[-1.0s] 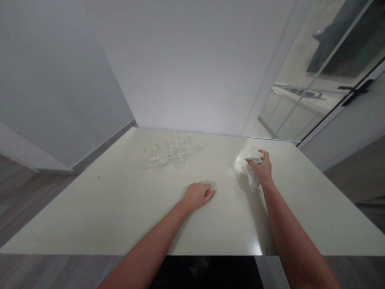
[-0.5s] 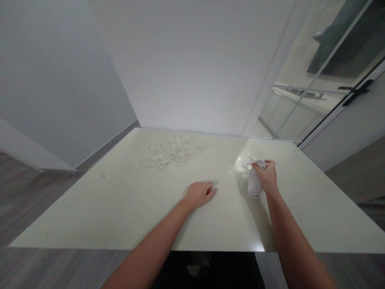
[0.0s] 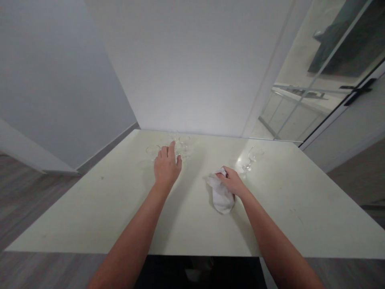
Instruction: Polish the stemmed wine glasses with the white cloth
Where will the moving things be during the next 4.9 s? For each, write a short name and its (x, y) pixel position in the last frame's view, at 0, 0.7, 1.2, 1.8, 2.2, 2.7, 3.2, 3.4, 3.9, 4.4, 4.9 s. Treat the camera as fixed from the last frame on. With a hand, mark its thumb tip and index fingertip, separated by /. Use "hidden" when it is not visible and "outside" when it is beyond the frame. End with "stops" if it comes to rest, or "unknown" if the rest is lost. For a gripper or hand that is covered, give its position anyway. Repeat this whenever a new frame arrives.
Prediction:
white cloth: (221, 193) (221, 191) (220, 184) (227, 187) (227, 184) (226, 193) (222, 194) (222, 195) (217, 197) (215, 197) (213, 197)
clear stemmed wine glass: (179, 155) (180, 157) (193, 166) (208, 179) (210, 182) (210, 184) (205, 181) (205, 180) (206, 181) stops
left hand: (179, 157)/(173, 144) (188, 162)/(185, 161) (204, 170)/(194, 161) (211, 184)/(207, 173) (210, 186)/(209, 175) (217, 195)/(215, 183) (212, 188)/(210, 179) (210, 187)/(209, 176) (208, 188)/(208, 177) (208, 189)/(208, 180) (203, 188)/(206, 178)
right hand: (217, 175)/(220, 178) (228, 168)/(227, 170) (219, 174)/(217, 175) (233, 166)/(231, 174) (242, 161)/(226, 168) (225, 173)/(230, 176) (220, 182)/(227, 185) (219, 185)/(222, 192) (220, 181)/(216, 183) (205, 197)/(206, 193) (205, 195)/(203, 185)

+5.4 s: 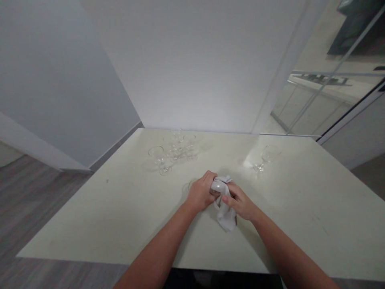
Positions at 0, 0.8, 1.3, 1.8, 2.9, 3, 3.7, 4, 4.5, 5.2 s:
white cloth: (225, 206) (224, 202) (222, 204) (222, 203) (221, 194) (220, 196) (223, 187) (221, 201) (226, 194) (229, 190)
clear stemmed wine glass: (217, 187) (218, 181) (216, 185) (216, 184) (216, 178) (215, 177) (216, 176) (221, 179) (222, 180) (221, 188)
left hand: (216, 192)/(218, 180) (216, 186)/(219, 175) (215, 189)/(217, 177) (218, 188)/(218, 178) (225, 188)/(217, 176) (223, 187)/(218, 176) (221, 185)/(216, 163) (225, 189)/(218, 164) (216, 181)/(221, 167) (218, 181)/(223, 171)
right hand: (221, 200)/(216, 197) (226, 182)/(217, 186) (221, 191)/(220, 198) (221, 184)/(215, 192) (224, 186)/(224, 164) (222, 186)/(222, 167) (222, 185)/(229, 172) (231, 188)/(224, 168) (229, 179)/(229, 172) (228, 180)/(223, 174)

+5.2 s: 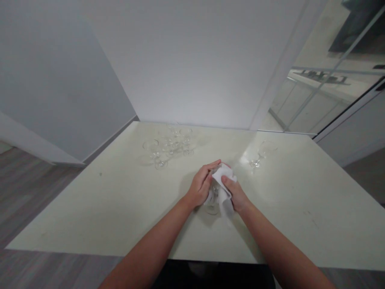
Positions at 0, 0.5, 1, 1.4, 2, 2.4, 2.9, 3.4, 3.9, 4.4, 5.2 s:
white cloth: (224, 185) (221, 190) (224, 189) (227, 188) (223, 191) (225, 189) (220, 190) (215, 199) (219, 208) (217, 209) (212, 192)
clear stemmed wine glass: (215, 183) (220, 177) (222, 173) (224, 172) (222, 171) (222, 171) (216, 174) (212, 171) (210, 174) (209, 174) (206, 169)
left hand: (213, 176)/(218, 166) (218, 177)/(223, 164) (224, 184)/(223, 167) (222, 182)/(220, 166) (221, 180)/(219, 164) (220, 180)/(218, 164) (221, 180)/(215, 163) (217, 178)/(211, 163) (208, 180)/(213, 165) (206, 180)/(213, 167) (213, 175)/(204, 163)

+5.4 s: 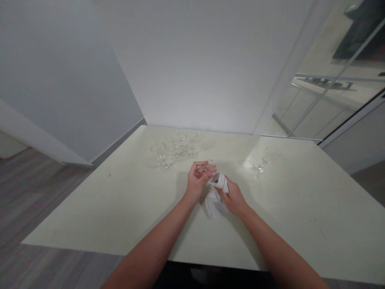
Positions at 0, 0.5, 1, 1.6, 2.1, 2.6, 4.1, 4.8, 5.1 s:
white cloth: (215, 195) (221, 202) (226, 200) (223, 190) (215, 210) (212, 188) (212, 186) (214, 187) (218, 203)
clear stemmed wine glass: (208, 172) (218, 182) (216, 180) (199, 172) (241, 161) (275, 171) (269, 171) (270, 171) (266, 172)
left hand: (213, 174)/(207, 164) (220, 187)/(220, 172) (223, 189)/(221, 173) (202, 168)/(197, 160) (259, 166)/(248, 146) (290, 180)/(283, 162) (279, 179)/(268, 164) (281, 179)/(269, 164) (215, 149)/(209, 141)
right hand: (217, 186)/(215, 183) (228, 177)/(217, 176) (229, 177)/(216, 180) (224, 175)/(222, 177) (215, 194)/(211, 192) (212, 193)/(212, 191) (212, 194)/(217, 192) (214, 191)/(214, 191) (215, 190)/(215, 190)

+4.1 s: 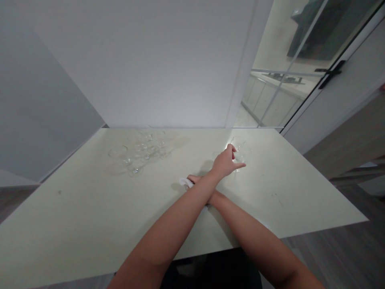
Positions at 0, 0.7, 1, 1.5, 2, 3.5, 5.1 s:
white cloth: (187, 184) (189, 184) (193, 199) (193, 198) (203, 176) hidden hidden
clear stemmed wine glass: (159, 144) (159, 144) (160, 144) (160, 144) (170, 145) (196, 184) (199, 172)
left hand: (245, 166)/(235, 154) (245, 165)/(235, 154) (183, 146)/(176, 138) (174, 146)/(166, 138) (182, 148)/(171, 142) (202, 198)/(214, 171) (200, 175)/(196, 164)
right hand: (187, 191)/(192, 189) (189, 188)/(189, 187) (189, 186)/(189, 187) (189, 187)/(191, 187) (218, 157)/(205, 161) unknown

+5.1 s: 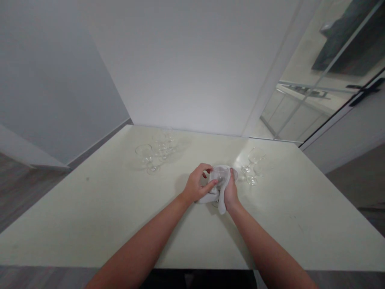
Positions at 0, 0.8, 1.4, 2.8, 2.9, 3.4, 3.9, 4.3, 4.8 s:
white cloth: hidden (226, 187) (223, 188) (210, 190) (211, 190) (210, 194) (210, 197) (219, 187) (229, 174)
clear stemmed wine glass: (216, 179) (219, 179) (216, 180) (205, 168) (204, 168) (204, 167) (207, 169) (196, 169) (211, 172)
left hand: (217, 183)/(214, 170) (221, 189)/(218, 163) (217, 184)/(216, 169) (206, 168)/(206, 161) (205, 167)/(205, 161) (204, 167)/(205, 161) (214, 174)/(208, 161) (200, 165)/(189, 153) (217, 181)/(213, 160)

